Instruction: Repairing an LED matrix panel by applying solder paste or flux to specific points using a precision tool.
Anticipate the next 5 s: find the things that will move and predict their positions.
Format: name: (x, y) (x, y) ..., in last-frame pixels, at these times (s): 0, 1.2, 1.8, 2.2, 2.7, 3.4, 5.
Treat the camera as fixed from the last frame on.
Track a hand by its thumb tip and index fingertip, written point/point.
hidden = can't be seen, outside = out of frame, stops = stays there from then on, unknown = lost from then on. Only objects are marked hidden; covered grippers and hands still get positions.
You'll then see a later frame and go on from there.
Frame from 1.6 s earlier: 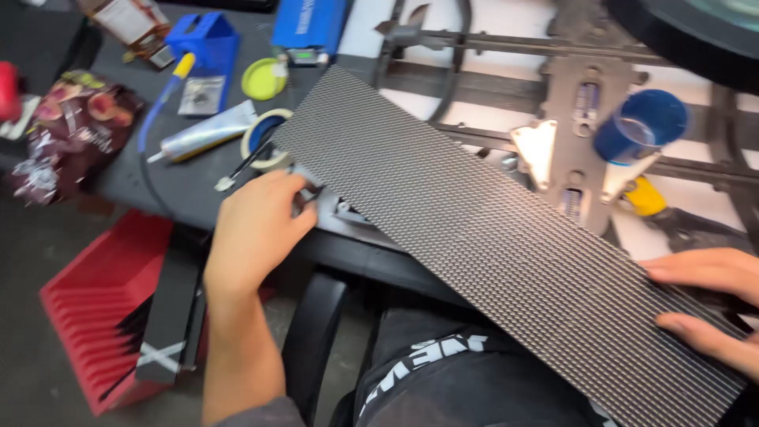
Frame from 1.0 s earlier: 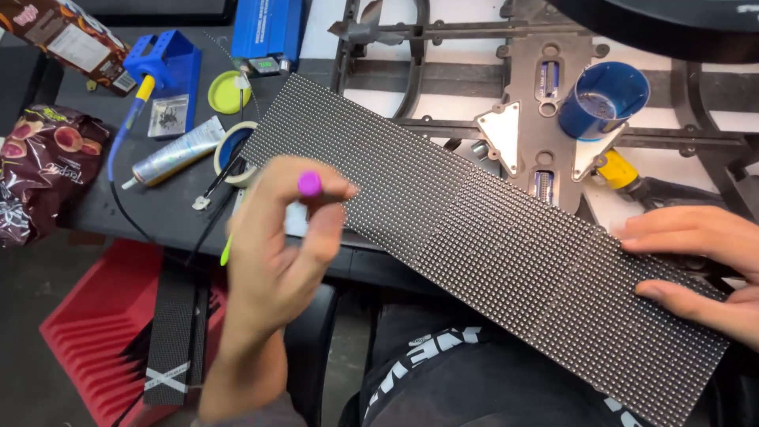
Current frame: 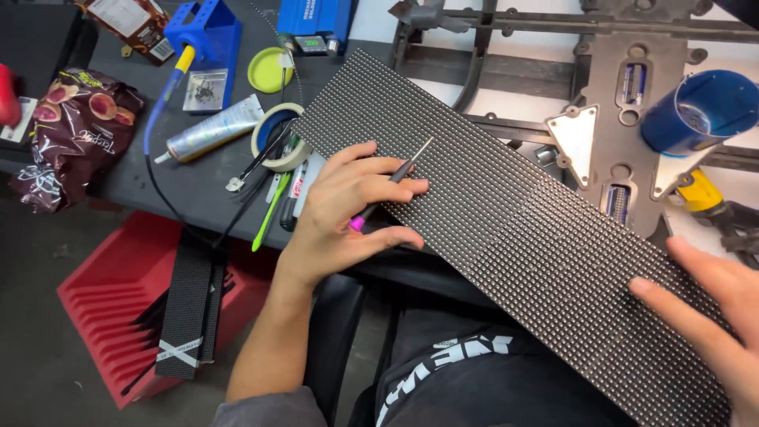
long black LED matrix panel: (531, 243) (609, 246) (637, 225) (638, 228) (648, 229) (656, 225) (655, 222)
precision screwdriver with magenta cap: (394, 180) (357, 154) (392, 162) (508, 199) (507, 207) (507, 203) hidden
left hand: (423, 243)/(407, 198) (410, 204)/(382, 155) (448, 222)/(414, 170) (546, 275)/(526, 218) (553, 269)/(527, 228) (557, 266)/(528, 219) unknown

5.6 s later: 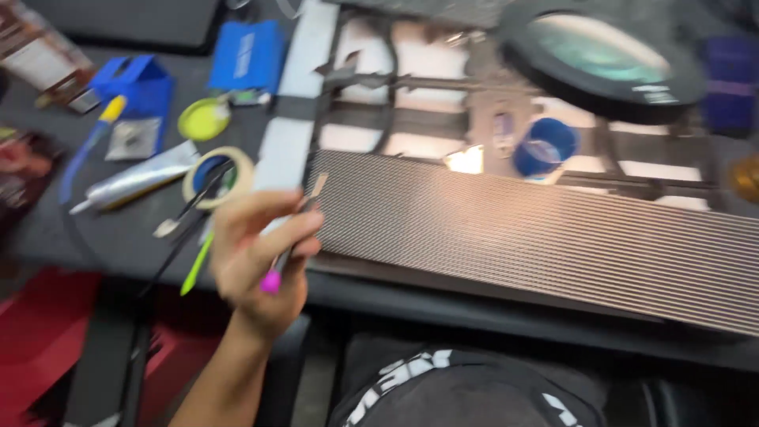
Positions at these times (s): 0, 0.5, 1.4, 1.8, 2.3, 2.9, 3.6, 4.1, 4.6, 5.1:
precision screwdriver with magenta cap: (294, 231) (368, 234) (379, 243) hidden hidden hidden hidden hidden hidden (339, 229)
left hand: (307, 248)/(313, 222) (385, 254)/(357, 196) (383, 264)/(383, 222) (400, 285)/(427, 260) (390, 306)/(425, 255) (387, 288)/(407, 245) (395, 300)/(420, 255) (373, 271)/(393, 248) (386, 262)/(374, 217) (360, 238)/(352, 199)

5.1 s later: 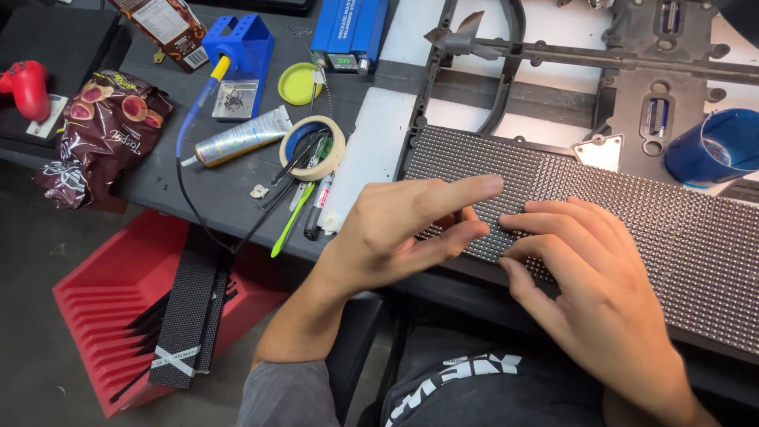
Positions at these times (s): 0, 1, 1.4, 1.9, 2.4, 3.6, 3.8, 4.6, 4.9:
precision screwdriver with magenta cap: (463, 216) hidden hidden hidden hidden hidden hidden (456, 246) (459, 238)
left hand: (481, 229)/(490, 184) (480, 255)/(523, 219) (494, 263)/(515, 216) (480, 264)/(506, 202) (467, 267)/(515, 244) (484, 262)/(501, 205) (485, 250)/(497, 204) (469, 253)/(467, 241) (477, 252)/(461, 238)
right hand: (505, 266)/(516, 260) (505, 264)/(514, 256) (503, 262)/(514, 259) (500, 268)/(510, 259) (505, 270)/(512, 243) (499, 265)/(509, 258) (498, 266)/(507, 255) (507, 268)/(515, 262) (696, 319)/(689, 322)

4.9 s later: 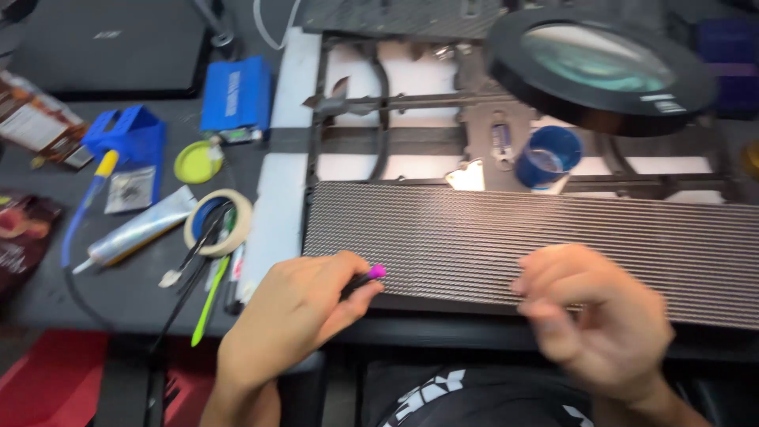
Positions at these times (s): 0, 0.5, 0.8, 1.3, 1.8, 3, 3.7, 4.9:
precision screwdriver with magenta cap: (358, 282) (434, 300) (541, 216) (535, 192) (286, 284) (296, 274) (305, 285) hidden
blue plastic cup: (548, 158) (548, 158) (546, 178) (550, 174) (462, 229) (391, 202) (385, 209) (385, 242)
left hand: (377, 292)/(360, 282) (456, 311)/(430, 300) (552, 226)/(511, 218) (529, 190)/(515, 182) (297, 293)/(321, 283) (313, 284)/(283, 245) (322, 294)/(307, 261) (310, 302)/(311, 271)
right hand: (536, 308)/(538, 311) (603, 184)/(604, 187) (583, 161)/(581, 105) (567, 203)/(579, 132) (473, 283)/(450, 200) (376, 243)/(370, 174) (375, 252)/(365, 182) (382, 288)/(356, 214)

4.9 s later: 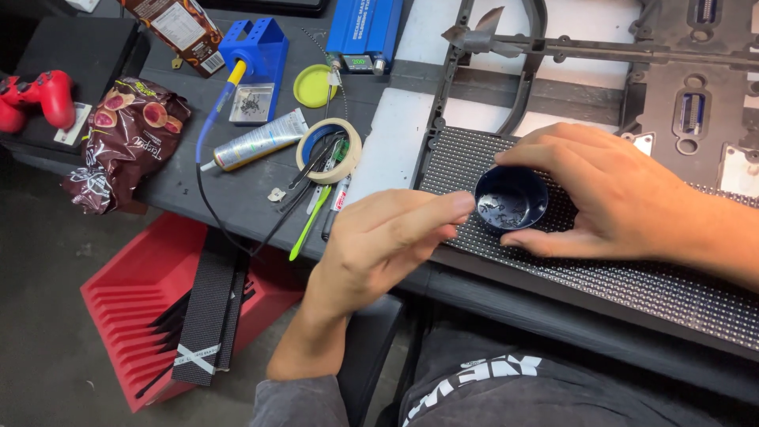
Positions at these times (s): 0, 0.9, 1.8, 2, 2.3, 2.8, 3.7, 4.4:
precision screwdriver with magenta cap: hidden hidden hidden (404, 221) (421, 236) (495, 211) (392, 202) hidden
blue plastic cup: (511, 198) (512, 196) (513, 200) (514, 200) (514, 201) (544, 207) (525, 196) (524, 204)
left hand: (449, 239)/(465, 206) (454, 244)/(452, 205) (447, 233)/(434, 202) (415, 221)/(399, 176) (433, 238)/(434, 209) (514, 224)/(511, 195) (408, 211)/(409, 175) (420, 239)/(426, 199)
right hand: (511, 245)/(505, 158) (510, 245)/(503, 160) (510, 246)/(504, 162) (511, 245)/(505, 163) (511, 246)/(505, 165) (540, 227)/(508, 186) (536, 214)/(506, 171) (535, 215)/(504, 178)

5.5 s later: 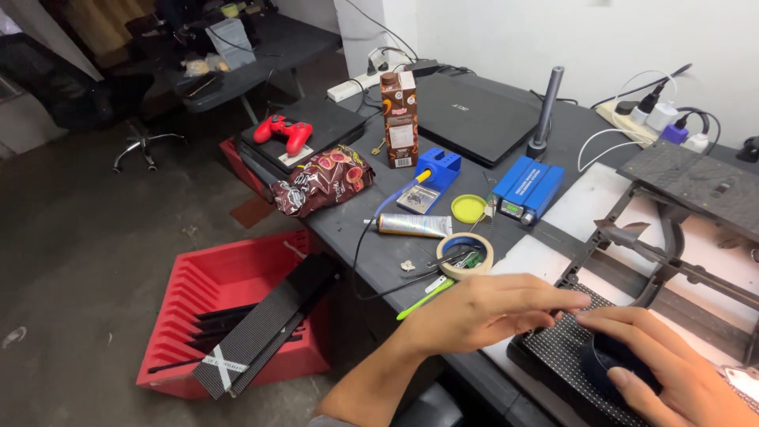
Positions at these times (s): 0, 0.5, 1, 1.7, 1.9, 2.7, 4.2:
precision screwdriver with magenta cap: hidden hidden hidden hidden hidden (555, 313) (550, 286)
blue plastic cup: (619, 365) (618, 372) (625, 376) (629, 371) (632, 371) (629, 367) (636, 369)
left hand: (549, 328)/(578, 299) (554, 330)/(575, 293) (555, 342)/(579, 304) (558, 330)/(583, 302) (562, 334)/(581, 300) (553, 338)/(578, 291) (555, 297)/(557, 252)
right hand: (612, 372)/(582, 321) (598, 383)/(579, 328) (602, 384)/(585, 335) (602, 381)/(588, 335) (602, 381)/(588, 334) (600, 381)/(588, 333) (644, 357)/(598, 344)

